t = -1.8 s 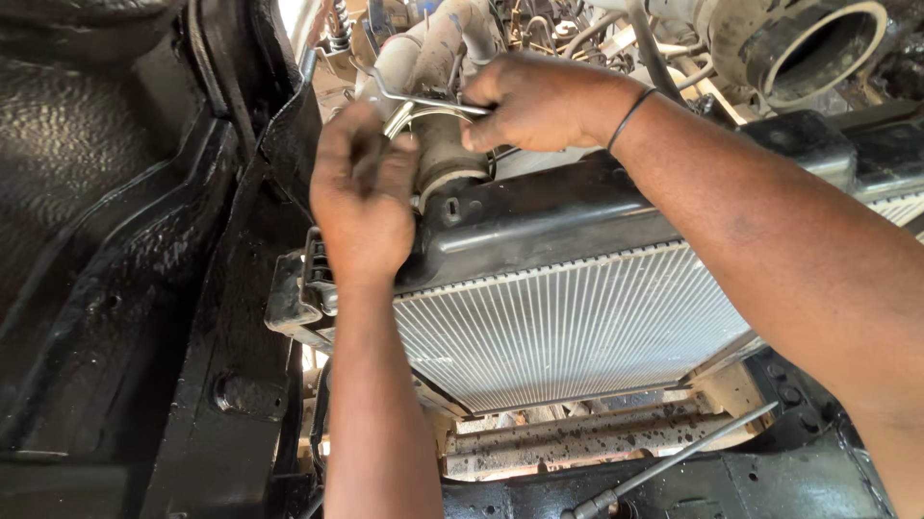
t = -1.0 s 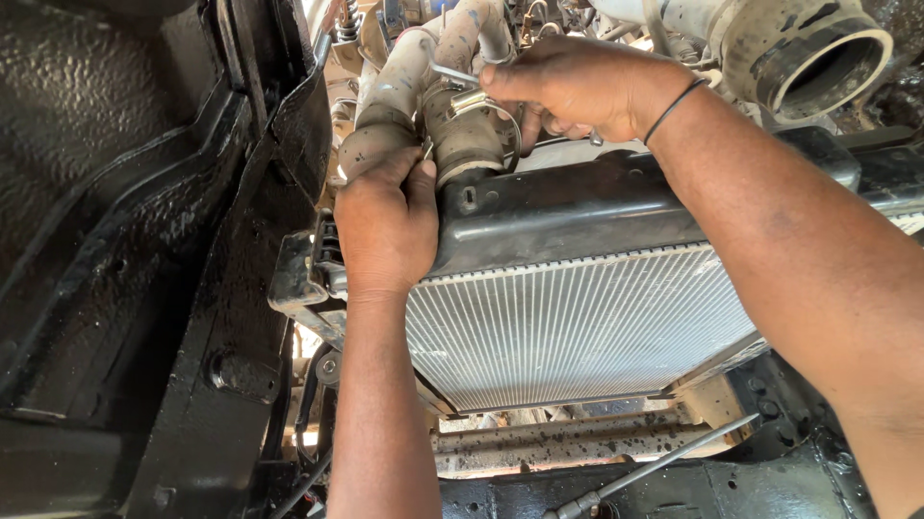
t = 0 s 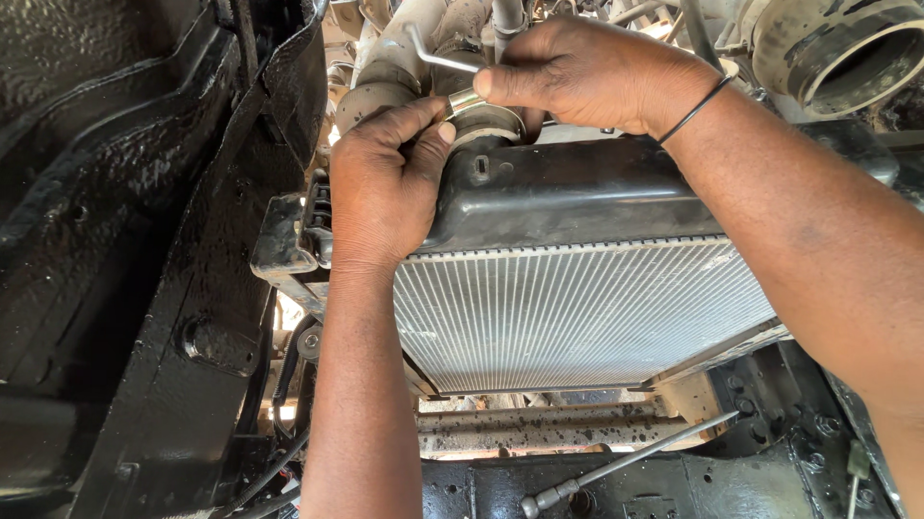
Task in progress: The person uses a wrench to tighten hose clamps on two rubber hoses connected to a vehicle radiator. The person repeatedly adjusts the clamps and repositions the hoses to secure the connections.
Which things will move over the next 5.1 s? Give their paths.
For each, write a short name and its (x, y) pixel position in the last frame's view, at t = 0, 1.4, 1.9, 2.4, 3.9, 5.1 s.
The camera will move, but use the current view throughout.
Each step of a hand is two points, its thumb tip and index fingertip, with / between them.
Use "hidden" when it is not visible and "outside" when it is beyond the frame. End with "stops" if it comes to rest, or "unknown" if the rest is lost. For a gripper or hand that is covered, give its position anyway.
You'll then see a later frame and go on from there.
silver offset ring wrench: (505, 74) (494, 57) hidden hidden (482, 59) (479, 35)
metal hose clamp: (479, 101) (465, 100) (462, 101) (464, 100) (454, 93) (458, 86)
left hand: (452, 124)/(444, 100) (441, 125)/(437, 96) (455, 126)/(436, 86) (445, 116)/(433, 92) (434, 118)/(423, 91) (421, 129)/(428, 77)
right hand: (479, 88)/(493, 107) (468, 81)/(483, 98) (453, 71)/(474, 95) (456, 75)/(470, 89) (452, 79)/(453, 78) (460, 56)/(477, 76)

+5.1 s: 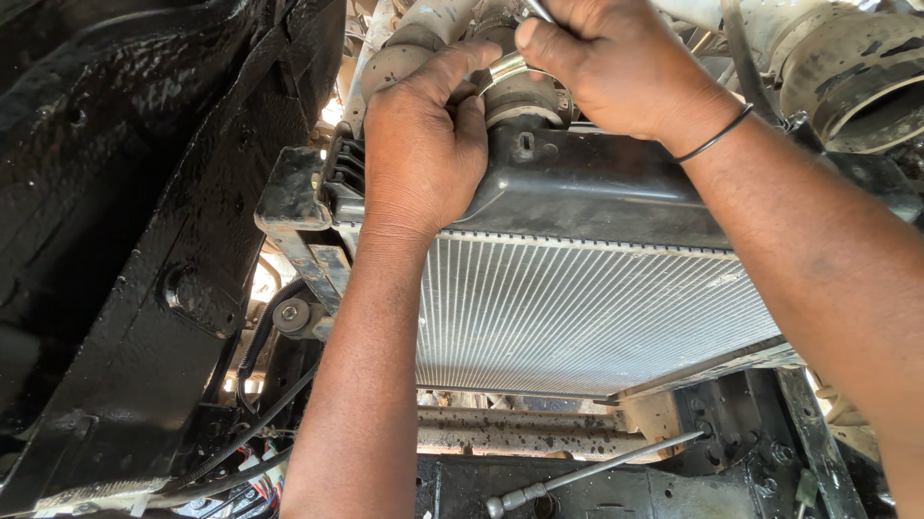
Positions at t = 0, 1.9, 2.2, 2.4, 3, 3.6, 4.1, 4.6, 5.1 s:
silver offset ring wrench: (546, 16) (507, 482) (628, 225) (632, 71) outside outside (632, 84) (602, 79) (605, 81)
metal hose clamp: (517, 65) hidden hidden (559, 102) (542, 91) (545, 86) (551, 91) (554, 87) (556, 80)
right hand: (523, 33)/(533, 59) (522, 493)/(510, 492) (648, 287)/(620, 279) (611, 41)/(589, 36) outside outside/(587, 4) (631, 67)/(652, 123) (590, 56)/(595, 99) (590, 64)/(610, 104)

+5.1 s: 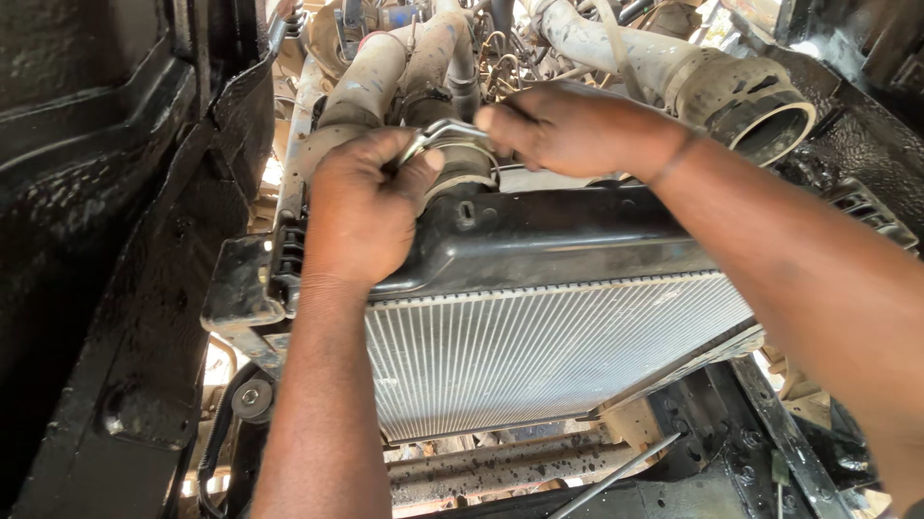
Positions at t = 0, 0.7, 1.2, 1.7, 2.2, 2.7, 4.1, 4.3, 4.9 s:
silver offset ring wrench: (498, 136) (494, 147) (246, 42) (477, 107) (503, 233) hidden (481, 134) (492, 132) (535, 137)
metal hose clamp: (453, 146) (444, 138) (444, 160) (454, 163) (451, 153) hidden (455, 153) (459, 160) (460, 170)
left hand: (441, 155)/(436, 144) (436, 146)/(425, 142) (450, 171)/(437, 156) (453, 180)/(436, 172) (451, 165)/(435, 164) (436, 174)/(429, 148) (457, 171)/(436, 165) (458, 181)/(440, 166) (437, 183)/(432, 157)
right hand: (480, 126)/(509, 152) (556, 177)/(486, 138) (218, 48)/(286, 77) (481, 69)/(479, 60) (536, 302)/(535, 277) (111, 35)/(196, 61) (503, 154)/(495, 142) (507, 140)/(484, 110) (494, 161)/(493, 156)

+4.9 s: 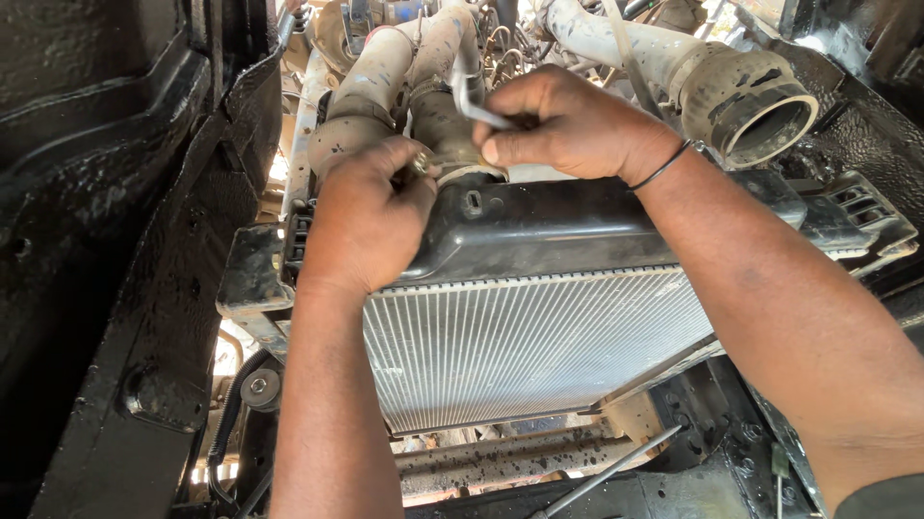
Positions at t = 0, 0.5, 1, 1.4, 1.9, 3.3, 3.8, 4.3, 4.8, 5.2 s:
silver offset ring wrench: (527, 130) (527, 114) (479, 110) (474, 110) (480, 115) (267, 209) (414, 108) (509, 146) (488, 113) (477, 95)
metal hose clamp: (450, 164) (443, 154) (427, 133) (426, 131) (426, 129) hidden (439, 155) (432, 146) stops
left hand: (427, 178)/(423, 152) (415, 175)/(405, 158) (403, 171)/(386, 173) (400, 168)/(386, 171) (403, 159)/(389, 167) (412, 183)/(402, 166) (406, 171)/(394, 159) (404, 161)/(390, 169) (406, 171)/(400, 171) (398, 165)/(393, 171)
right hand: (486, 155)/(485, 149) (476, 139)/(478, 123) (474, 123)/(429, 103) (473, 117)/(428, 99) (470, 129)/(438, 107) (252, 228)/(290, 206) (392, 51)/(404, 62) (551, 157)/(569, 154) (185, 63)/(225, 63) (513, 69)/(531, 75)

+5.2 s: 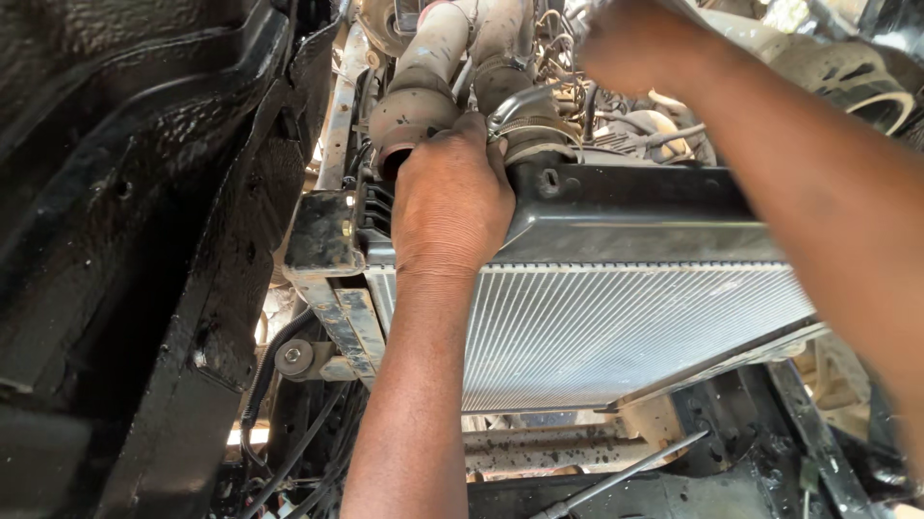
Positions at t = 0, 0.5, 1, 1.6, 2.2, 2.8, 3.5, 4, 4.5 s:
silver offset ring wrench: (556, 84) (448, 204) (344, 7) (495, 84) (620, 143) (535, 186) (540, 66) (592, 199) (605, 182)
metal hose clamp: (531, 125) (534, 120) (535, 124) (536, 128) (540, 132) (547, 132) (549, 117) (551, 123) (547, 125)
left hand: (492, 141)/(481, 148) (496, 141)/(482, 144) (499, 139)/(487, 153) (508, 147)/(492, 143) (510, 142)/(490, 143) (511, 144)/(504, 137) (519, 133)/(501, 133) (514, 133)/(497, 138) (508, 142)/(493, 151)
right hand: (600, 61)/(616, 70) (409, 231)/(423, 198) (372, 22)/(355, 3) (476, 33)/(460, 35) (686, 158)/(696, 161) (507, 285)/(503, 249) (572, 34)/(582, 46) (645, 282)/(624, 256) outside/(308, 3)

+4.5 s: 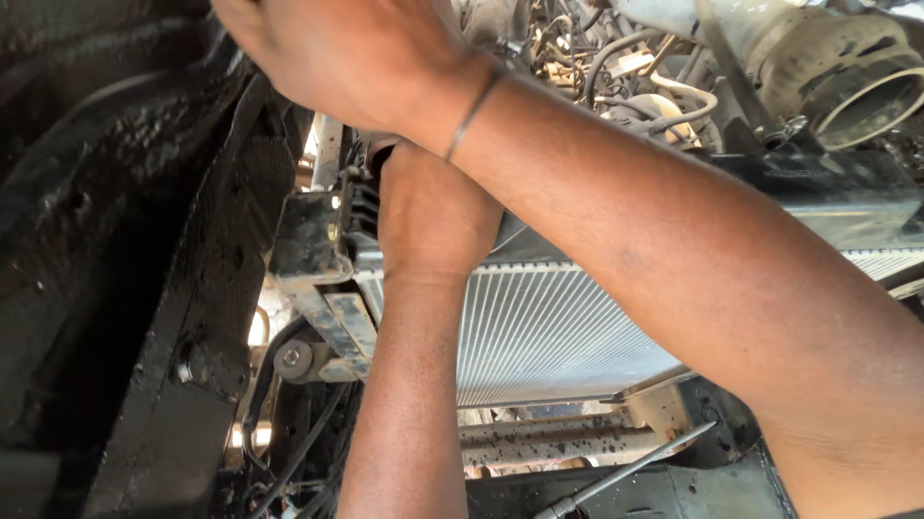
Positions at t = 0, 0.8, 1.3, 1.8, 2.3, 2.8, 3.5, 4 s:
silver offset ring wrench: (592, 188) (611, 163) (594, 146) (577, 129) (289, 183) (557, 89) (399, 51) (599, 139)
metal hose clamp: (533, 130) (526, 135) (527, 134) (528, 133) (530, 132) (533, 132) (512, 135) (527, 134)
left hand: (493, 150)/(479, 158) (497, 143)/(480, 148) (495, 149)/(480, 157) (499, 143)/(481, 152) (488, 154)/(481, 126) (499, 145)/(478, 162) stops
right hand: outside/(281, 20) (667, 207)/(664, 159) (376, 66)/outside (612, 151)/(628, 118) (393, 264)/(327, 158) (578, 33)/(621, 29) (374, 58)/(375, 39) (633, 174)/(640, 124)

